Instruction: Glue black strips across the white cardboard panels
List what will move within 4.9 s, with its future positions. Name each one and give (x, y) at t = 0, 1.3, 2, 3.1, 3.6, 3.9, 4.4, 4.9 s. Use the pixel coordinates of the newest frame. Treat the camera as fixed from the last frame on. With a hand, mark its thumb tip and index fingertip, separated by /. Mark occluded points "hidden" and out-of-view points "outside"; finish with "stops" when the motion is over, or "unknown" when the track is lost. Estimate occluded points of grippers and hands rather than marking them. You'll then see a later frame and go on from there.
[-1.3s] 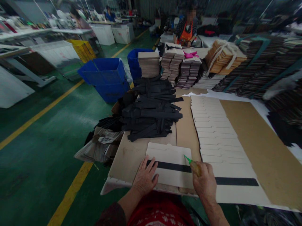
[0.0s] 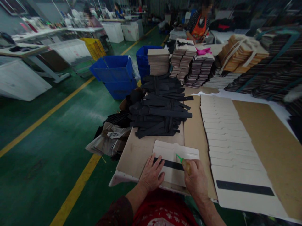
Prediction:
glue squeeze bottle with green nozzle: (186, 166) (166, 159) (169, 161) (180, 164) (180, 164) (177, 162) (173, 161) (176, 154)
right hand: (186, 166)/(185, 162) (167, 160)/(166, 157) (170, 161)/(168, 158) (182, 165)/(179, 162) (180, 163)/(178, 161) (178, 162)/(176, 160) (172, 162)/(172, 160) (175, 155)/(177, 152)

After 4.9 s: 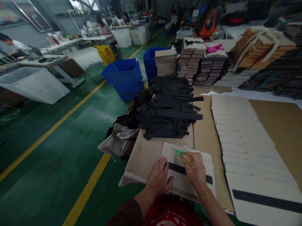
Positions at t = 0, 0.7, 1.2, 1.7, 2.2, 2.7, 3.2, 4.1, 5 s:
glue squeeze bottle with green nozzle: (186, 158) (175, 153) (185, 156) (188, 157) (195, 158) (184, 156) (200, 161) (200, 161) (214, 166)
right hand: (185, 159)/(187, 155) (178, 155)/(174, 151) (188, 159)/(185, 155) (189, 158)/(186, 154) (195, 160)/(194, 157) (186, 157)/(184, 154) (200, 161)/(199, 158) (203, 163)/(200, 160) (216, 168)/(213, 164)

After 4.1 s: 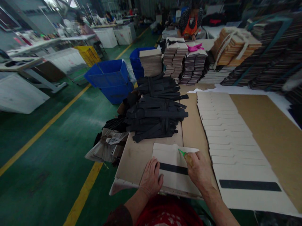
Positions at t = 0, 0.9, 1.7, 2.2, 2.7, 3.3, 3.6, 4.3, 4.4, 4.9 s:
glue squeeze bottle with green nozzle: (188, 158) (202, 161) (208, 163) (188, 165) (175, 164) (246, 192) (263, 194) (249, 180) (245, 180) (257, 179)
left hand: (160, 175)/(160, 164) (160, 175)/(161, 163) (160, 174)/(160, 163) (160, 175)/(160, 163) (160, 175)/(160, 164) (158, 172)/(159, 163) (191, 187)/(195, 181) (226, 190)/(229, 180) stops
right hand: (191, 160)/(188, 157) (203, 162)/(201, 159) (207, 164)/(206, 161) (187, 166)/(188, 163) (176, 166)/(173, 163) (245, 193)/(250, 190) (263, 195)/(266, 192) (252, 183)/(245, 177) (251, 183)/(243, 176) (262, 183)/(253, 179)

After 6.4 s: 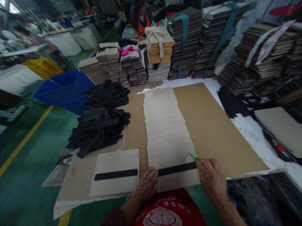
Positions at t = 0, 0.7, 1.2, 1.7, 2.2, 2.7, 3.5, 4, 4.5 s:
glue squeeze bottle with green nozzle: (200, 164) (204, 163) (202, 158) (197, 156) (194, 156) (180, 156) (170, 159) (163, 162) (161, 162)
right hand: (199, 166)/(198, 162) (201, 165)/(202, 162) (199, 160)/(204, 157) (195, 158)/(197, 155) (190, 157)/(193, 155) (180, 157)/(181, 155) (169, 160)/(169, 158) (162, 162)/(162, 160) (162, 164)/(161, 161)

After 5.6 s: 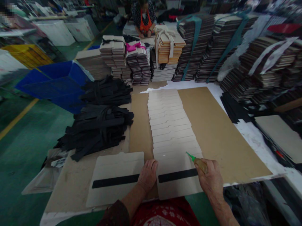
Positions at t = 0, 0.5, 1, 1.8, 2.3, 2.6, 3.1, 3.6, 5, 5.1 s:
glue squeeze bottle with green nozzle: (200, 163) (176, 159) (171, 158) (182, 156) (190, 155) (191, 155) (201, 153) (197, 155) (192, 148) (188, 148)
right hand: (197, 164)/(200, 161) (176, 161)/(177, 157) (171, 160)/(170, 156) (184, 157)/(182, 155) (190, 155)/(189, 153) (193, 155)/(192, 153) (199, 153)/(200, 151) (195, 155)/(197, 152) (189, 148)/(191, 146) (187, 148)/(188, 146)

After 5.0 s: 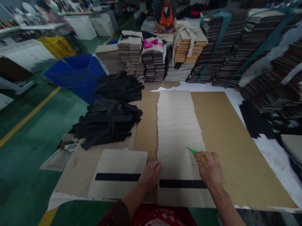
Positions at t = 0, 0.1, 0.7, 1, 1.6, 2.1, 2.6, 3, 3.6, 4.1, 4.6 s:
glue squeeze bottle with green nozzle: (200, 158) (195, 157) (189, 157) (179, 157) (171, 158) (171, 148) (171, 149) (179, 149) (186, 147) (191, 146) (202, 146)
left hand: (156, 170)/(161, 165) (156, 170)/(161, 165) (157, 171)/(161, 165) (158, 172)/(161, 165) (159, 174)/(162, 165) (159, 174)/(162, 165) (158, 173)/(161, 165) (158, 168)/(160, 166) (156, 149)/(160, 145) stops
right hand: (197, 157)/(198, 155) (194, 157)/(196, 155) (186, 157)/(188, 155) (180, 159)/(179, 155) (170, 160)/(170, 156) (170, 150)/(171, 147) (173, 150)/(172, 147) (181, 149)/(180, 147) (187, 147)/(187, 146) (192, 147)/(191, 146) (201, 147)/(200, 145)

